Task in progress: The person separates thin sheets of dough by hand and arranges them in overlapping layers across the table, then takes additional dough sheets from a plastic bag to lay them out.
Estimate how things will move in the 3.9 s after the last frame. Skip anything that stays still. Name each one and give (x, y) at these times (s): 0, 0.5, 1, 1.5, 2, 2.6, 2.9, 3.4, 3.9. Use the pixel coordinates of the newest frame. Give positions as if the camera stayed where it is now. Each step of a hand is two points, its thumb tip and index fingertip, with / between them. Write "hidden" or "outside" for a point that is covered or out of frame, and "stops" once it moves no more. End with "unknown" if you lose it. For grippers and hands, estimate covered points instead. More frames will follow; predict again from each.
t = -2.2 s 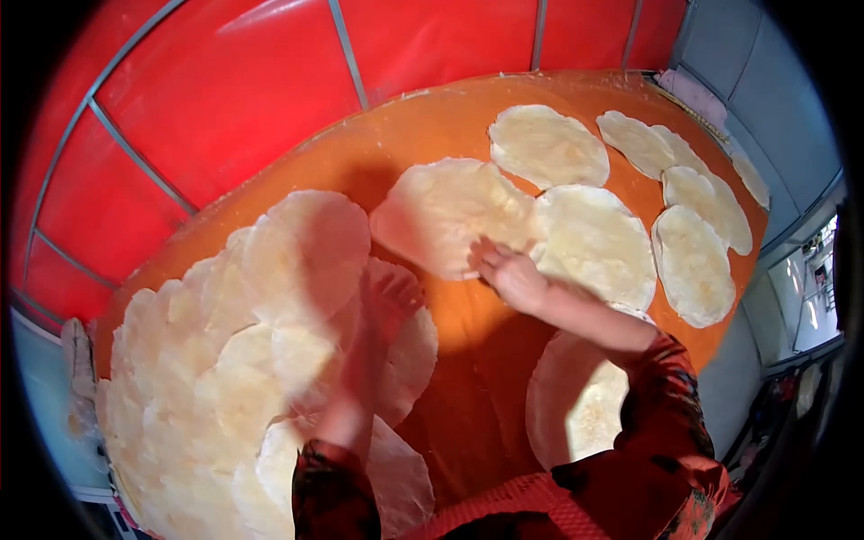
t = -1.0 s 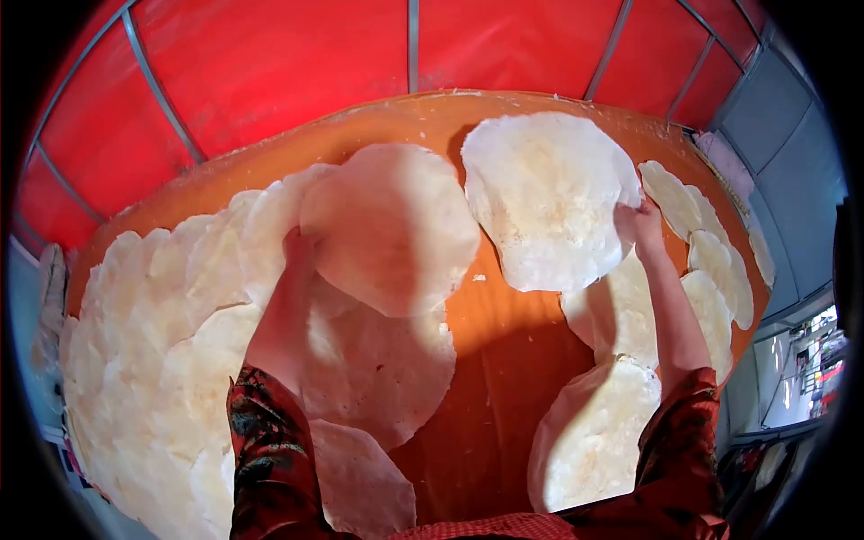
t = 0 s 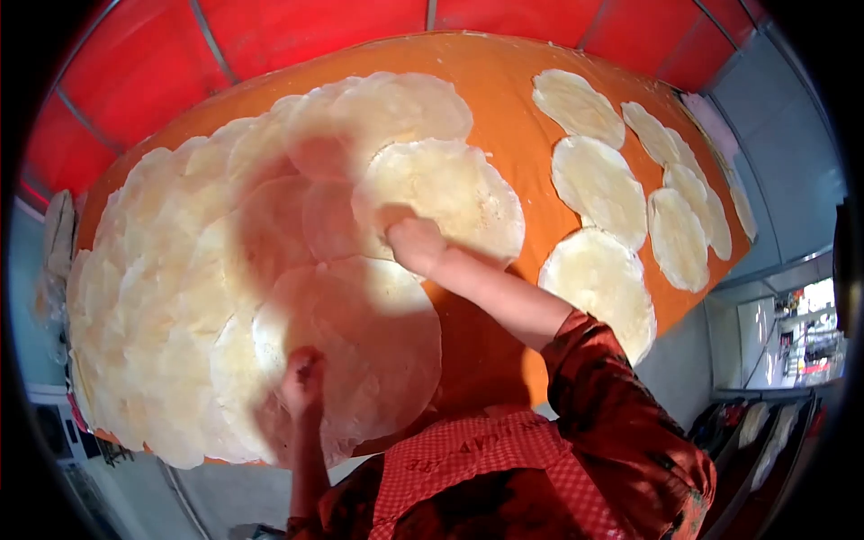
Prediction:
thin round dough sheet: (439, 205) (399, 206) stops
thin round dough sheet: hidden hidden hidden (616, 328) (507, 369) (460, 375) (473, 341) stops
thin round dough sheet: (598, 290) (598, 290) (603, 313) (610, 310) (614, 288) (577, 227) (480, 291) (520, 315) (522, 296)
left hand: (319, 362)/(316, 354) (466, 406)/(469, 392) (552, 358)/(559, 351) (588, 346)/(587, 346) (413, 374)/(413, 365) (353, 384)/(345, 379) (355, 391)/(341, 384) (436, 370)/(421, 362) (589, 279)/(584, 271)
right hand: (392, 239)/(393, 242) (499, 360)/(507, 331) (594, 393)/(599, 368) (607, 346)/(602, 344) (690, 282)/(683, 276) (566, 295)/(555, 283) (497, 368)/(494, 365) (578, 294)/(577, 280) (586, 206)/(583, 198)

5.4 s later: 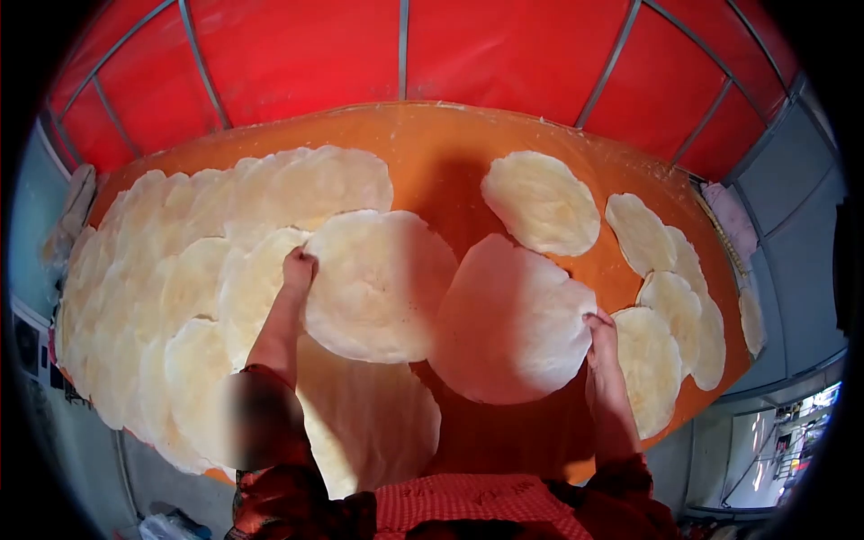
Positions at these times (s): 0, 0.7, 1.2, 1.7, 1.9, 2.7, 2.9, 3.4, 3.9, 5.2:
thin round dough sheet: (510, 321) (414, 166) (409, 182) stops
thin round dough sheet: (541, 202) (541, 202) (545, 200) (534, 284) (510, 346) stops
left hand: (313, 257)/(313, 252) (401, 315)/(403, 305) (480, 360)/(481, 354) (470, 354)/(472, 344) (433, 365)/(456, 359) (450, 378)/(454, 371) (443, 361)/(442, 355) (461, 364)/(447, 341) (441, 350)/(437, 342) (432, 370)/(435, 357)
right hand: (586, 317)/(582, 302) (403, 211)/(402, 205) (520, 224)/(519, 217) (528, 324)/(527, 317) (467, 408)/(470, 392) (473, 399)/(476, 387) (466, 387)/(470, 380) (431, 333)/(434, 332) (432, 337)/(436, 340) (478, 326)/(477, 329)

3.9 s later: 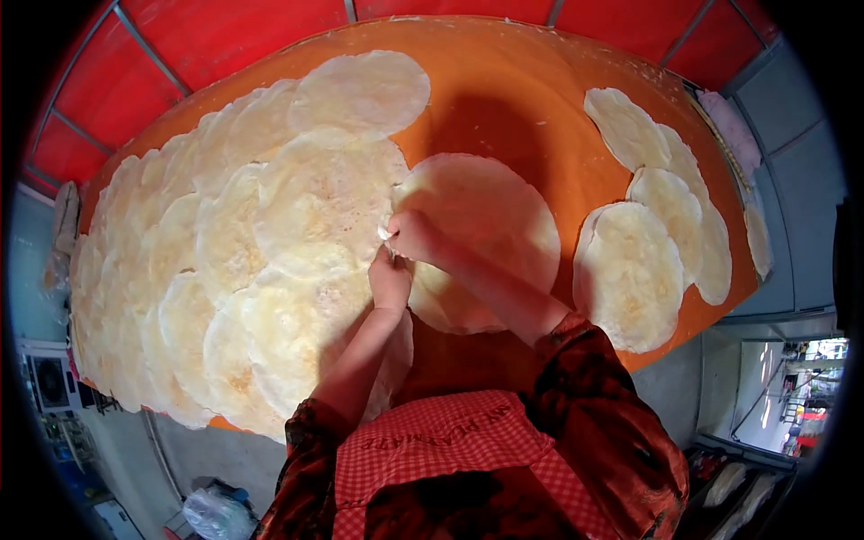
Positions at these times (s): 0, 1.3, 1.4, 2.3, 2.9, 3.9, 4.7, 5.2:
thin round dough sheet: hidden hidden hidden (463, 247) (465, 251) (409, 123) (396, 122) (396, 122)
thin round dough sheet: (475, 243) (477, 246) (475, 246) (472, 244) (474, 243) (578, 230) (453, 237) (434, 264)
left hand: (402, 252)/(398, 245) (396, 275)/(398, 261) (392, 276)/(395, 266) (422, 296)/(424, 276) (434, 292)/(433, 275) (342, 108)/(346, 98) (349, 297)/(372, 273) (352, 301)/(373, 288)
right hand: (389, 240)/(394, 242) (436, 222)/(438, 226) (457, 220)/(455, 226) (449, 316)/(458, 282) (455, 290)/(451, 285) (640, 229)/(639, 221) (407, 274)/(403, 268) (375, 321)/(387, 305)

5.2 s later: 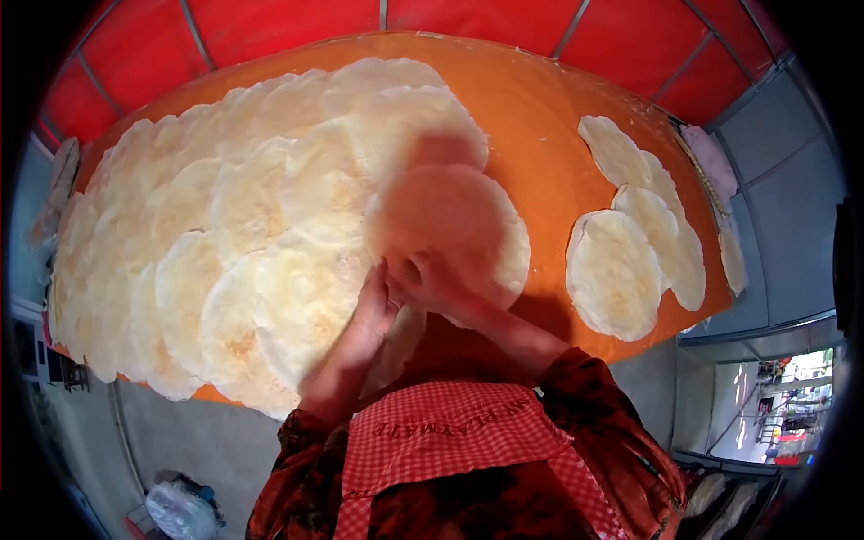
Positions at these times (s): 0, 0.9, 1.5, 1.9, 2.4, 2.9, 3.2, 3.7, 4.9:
thin round dough sheet: (443, 248) (384, 232) (396, 197) stops
thin round dough sheet: (448, 243) (524, 232) (430, 316) (425, 335) stops
thin round dough sheet: hidden hidden hidden hidden hidden (588, 265) (626, 280) (628, 275) (488, 266)
thin round dough sheet: (614, 274) (614, 274) (614, 274) (614, 274) (627, 286) (619, 278) (621, 278) (639, 275) (549, 136)
left hand: (380, 260)/(399, 252) (314, 220)/(310, 206) (268, 355)/(269, 348) (366, 408)/(357, 396) (545, 388)/(545, 377) (576, 281)/(578, 281) (592, 268)/(597, 271) (612, 282)/(618, 280) (423, 286)/(398, 267)
right hand: (401, 279)/(411, 267) (582, 223)/(576, 218) (405, 398)/(404, 380) (501, 423)/(499, 412) (615, 333)/(617, 329) (597, 321)/(601, 312) (601, 306)/(612, 293) (620, 284)/(618, 280) (515, 159)/(510, 154)

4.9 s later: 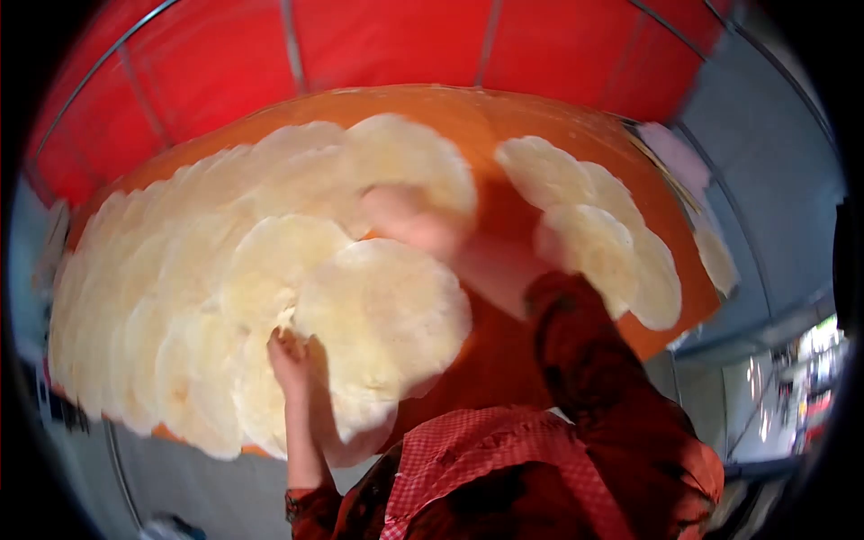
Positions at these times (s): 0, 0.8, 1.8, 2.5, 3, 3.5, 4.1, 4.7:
thin round dough sheet: (408, 175) (441, 173) (441, 173) (441, 173) (441, 173) (441, 173) hidden hidden
thin round dough sheet: hidden hidden (485, 192) (416, 160) (414, 175) (382, 169) stops
thin round dough sheet: (544, 173) (540, 173) (488, 189) (528, 169) (534, 115) (485, 186) (452, 172) (452, 169)
left hand: (303, 344)/(279, 327) (508, 327)/(512, 309) (465, 192)/(464, 189) (365, 153)/(363, 149) (360, 177)/(356, 178) (308, 174)/(297, 165) (335, 430)/(314, 420) (460, 472)/(449, 464)
right hand: (367, 210)/(367, 205) (530, 207)/(532, 199) (474, 204)/(472, 200) (572, 142)/(569, 141) (526, 95)/(525, 96) (498, 163)/(496, 165) (453, 208)/(448, 196) (514, 322)/(510, 304)

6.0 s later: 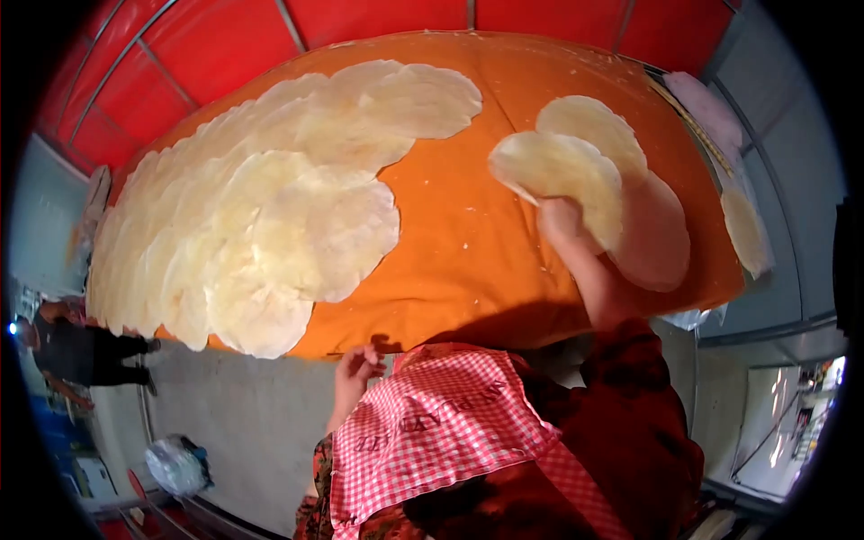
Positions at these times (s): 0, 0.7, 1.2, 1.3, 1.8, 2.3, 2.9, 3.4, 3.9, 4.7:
thin round dough sheet: hidden (473, 245) (445, 239) (426, 238) (384, 254) (386, 264) stops
thin round dough sheet: (558, 182) (478, 238) (509, 202) (532, 178) (465, 83) (403, 169) stops
left hand: (371, 359)/(371, 349) (420, 286)/(425, 275) (398, 260)/(400, 251) (366, 262)/(367, 253) (331, 301)/(325, 292) (339, 379)/(330, 372) (381, 421)/(378, 414) (410, 418)/(405, 411) (477, 370)/(486, 340) (513, 347)/(509, 334)
right hand: (541, 209)/(540, 212) (442, 299)/(447, 271) (507, 208)/(501, 198) (547, 164)/(540, 158) (439, 113)/(439, 114) (473, 251)/(475, 234) (502, 255)/(506, 238) (574, 363)/(571, 354) (581, 421)/(583, 422) (653, 258)/(652, 253)

